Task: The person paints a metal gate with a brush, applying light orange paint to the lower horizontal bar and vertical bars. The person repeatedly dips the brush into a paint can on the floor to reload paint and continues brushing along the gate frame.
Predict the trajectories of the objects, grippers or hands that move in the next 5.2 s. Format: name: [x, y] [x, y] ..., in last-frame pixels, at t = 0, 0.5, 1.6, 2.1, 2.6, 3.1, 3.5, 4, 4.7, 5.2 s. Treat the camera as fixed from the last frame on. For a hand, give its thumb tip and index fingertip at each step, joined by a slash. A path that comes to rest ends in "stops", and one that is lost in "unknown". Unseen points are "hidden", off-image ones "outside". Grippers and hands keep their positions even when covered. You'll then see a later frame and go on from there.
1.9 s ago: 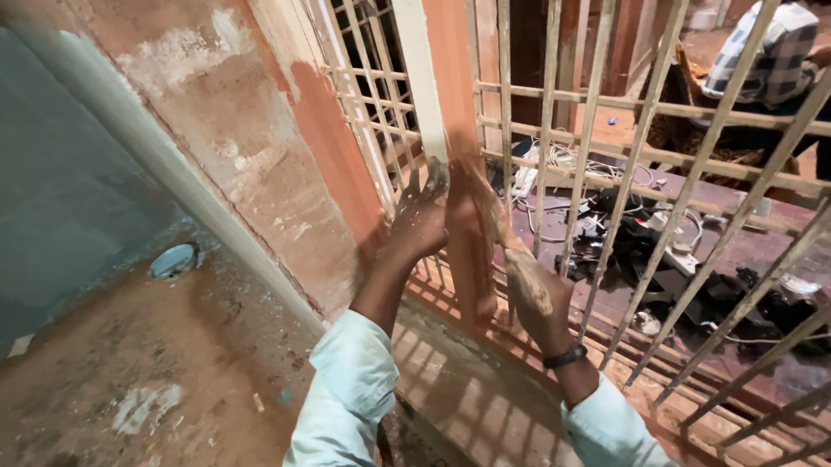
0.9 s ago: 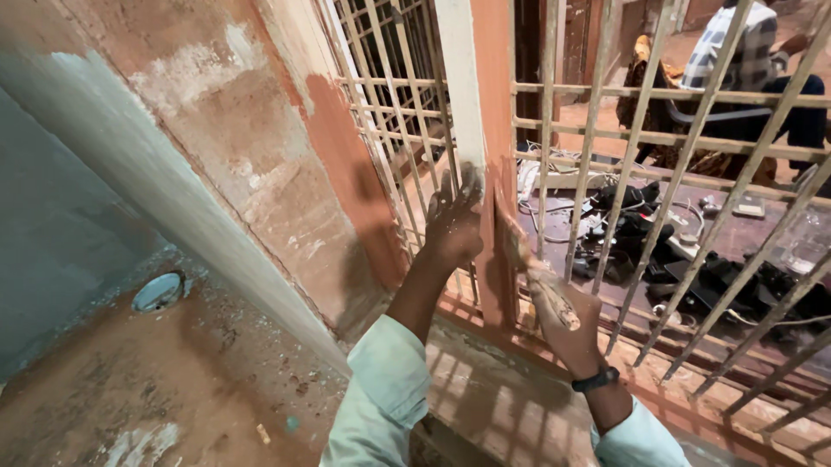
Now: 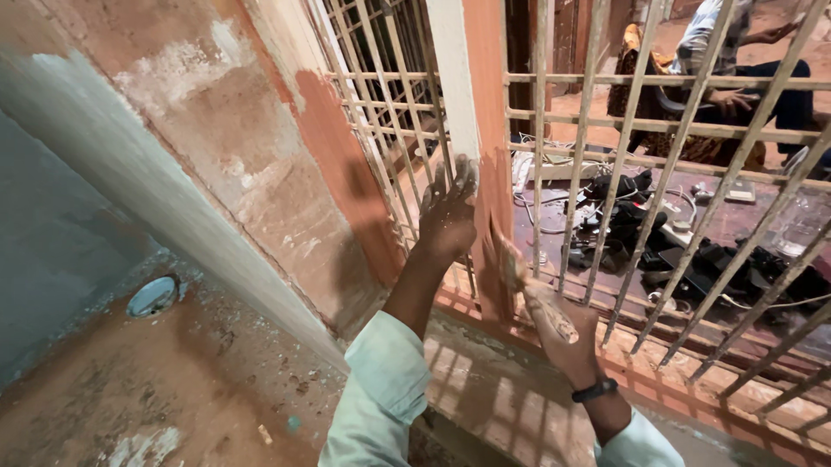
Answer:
wide wooden-handled paintbrush: [519, 276] [540, 234] [535, 223] [532, 236] [530, 228] [535, 234] [532, 254] [538, 218] [535, 223] [529, 266]
left hand: [467, 212]/[472, 169] [467, 216]/[472, 169] [470, 211]/[471, 170] [472, 215]/[473, 168] [478, 214]/[477, 167] [468, 214]/[476, 169] [470, 212]/[476, 170] [472, 214]/[475, 171] [470, 220]/[473, 189] [470, 221]/[471, 187]
right hand: [535, 305]/[533, 291] [553, 274]/[554, 259] [548, 260]/[549, 247] [545, 262]/[544, 245] [538, 259]/[538, 240] [549, 274]/[550, 259] [546, 279]/[544, 265] [546, 254]/[547, 240] [550, 257]/[552, 242] [539, 283]/[546, 271]

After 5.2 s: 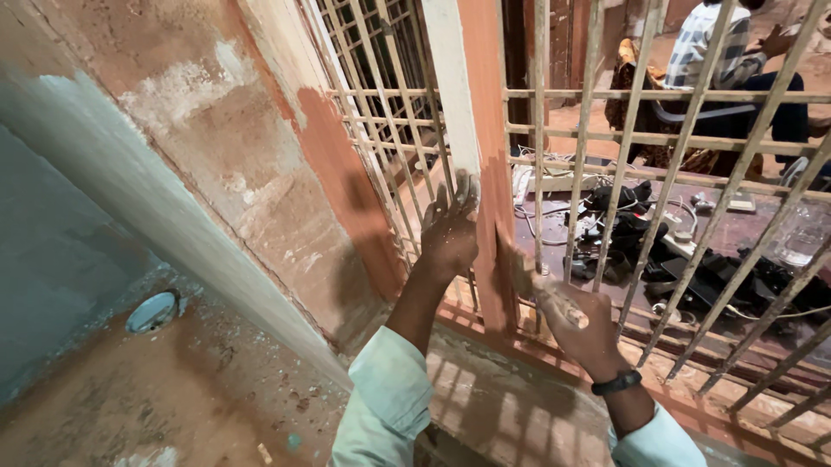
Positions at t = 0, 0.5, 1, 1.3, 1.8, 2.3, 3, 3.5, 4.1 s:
wide wooden-handled paintbrush: [530, 279] [553, 232] [536, 255] [557, 290] [538, 213] [550, 230] [549, 331] [540, 238] [538, 280]
left hand: [470, 234]/[471, 200] [467, 239]/[474, 211] [459, 227]/[468, 182] [460, 226]/[479, 193] [457, 219]/[471, 184] [455, 223]/[469, 197] [461, 229]/[474, 204] [466, 236]/[468, 224] [476, 275]/[478, 245]
right hand: [540, 296]/[547, 284] [592, 258]/[586, 241] [575, 273]/[571, 262] [594, 313]/[589, 303] [575, 225]/[573, 221] [597, 260]/[592, 255] [584, 345]/[573, 340] [568, 258]/[562, 245] [572, 303]/[566, 296]

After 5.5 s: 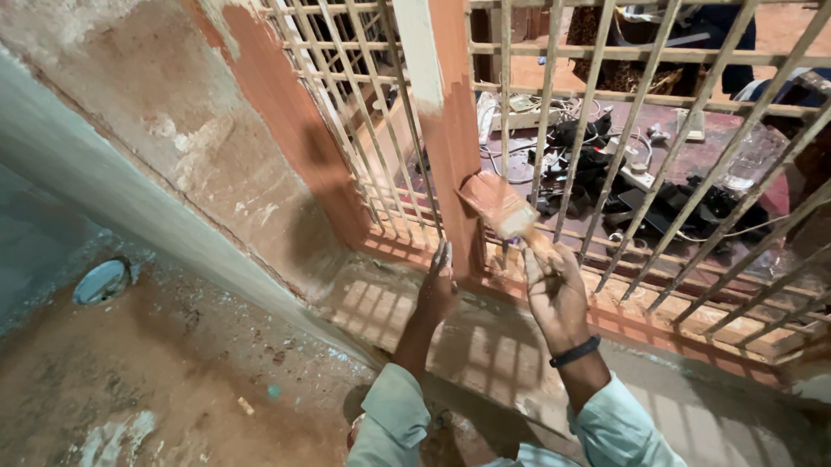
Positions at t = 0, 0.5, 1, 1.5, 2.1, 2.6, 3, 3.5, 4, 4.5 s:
wide wooden-handled paintbrush: [519, 224] [505, 281] [504, 278] [507, 225] [510, 175] [507, 258] [506, 248] [513, 228] [514, 252] [513, 245]
left hand: [449, 281]/[448, 244] [459, 300]/[456, 266] [461, 307]/[458, 270] [456, 274]/[448, 237] [452, 248]/[442, 204] [468, 273]/[448, 233] [463, 270]/[444, 235] [458, 244]/[435, 203] [514, 337]/[548, 263] [562, 349]/[609, 273]
right hand: [559, 256]/[557, 248] [532, 299]/[528, 288] [534, 291]/[526, 287] [545, 250]/[536, 240] [553, 213]/[548, 201] [542, 276]/[545, 283] [540, 268]/[535, 260] [556, 260]/[552, 252] [554, 281]/[549, 276] [550, 270]/[549, 273]

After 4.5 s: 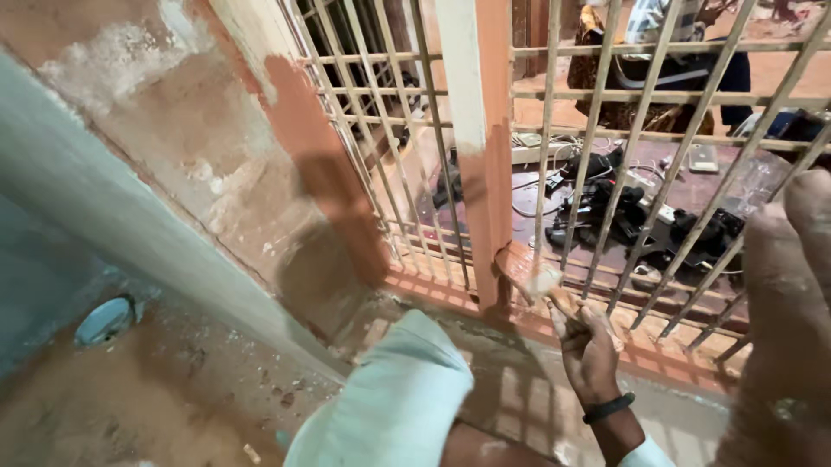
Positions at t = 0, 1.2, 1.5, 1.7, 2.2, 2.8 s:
wide wooden-handled paintbrush: [545, 283] [544, 207] [559, 207] [557, 212] [517, 211] [507, 225]
left hand: [659, 410]/[718, 330] [444, 184]/[450, 132] [438, 180]/[443, 126] [438, 174]/[439, 121] [417, 174]/[427, 127] [416, 193]/[431, 149]
right hand: [586, 308]/[585, 312] [591, 236]/[583, 231] [611, 239]/[598, 225] [618, 255]/[612, 234] [546, 253]/[547, 246] [499, 259]/[502, 249]

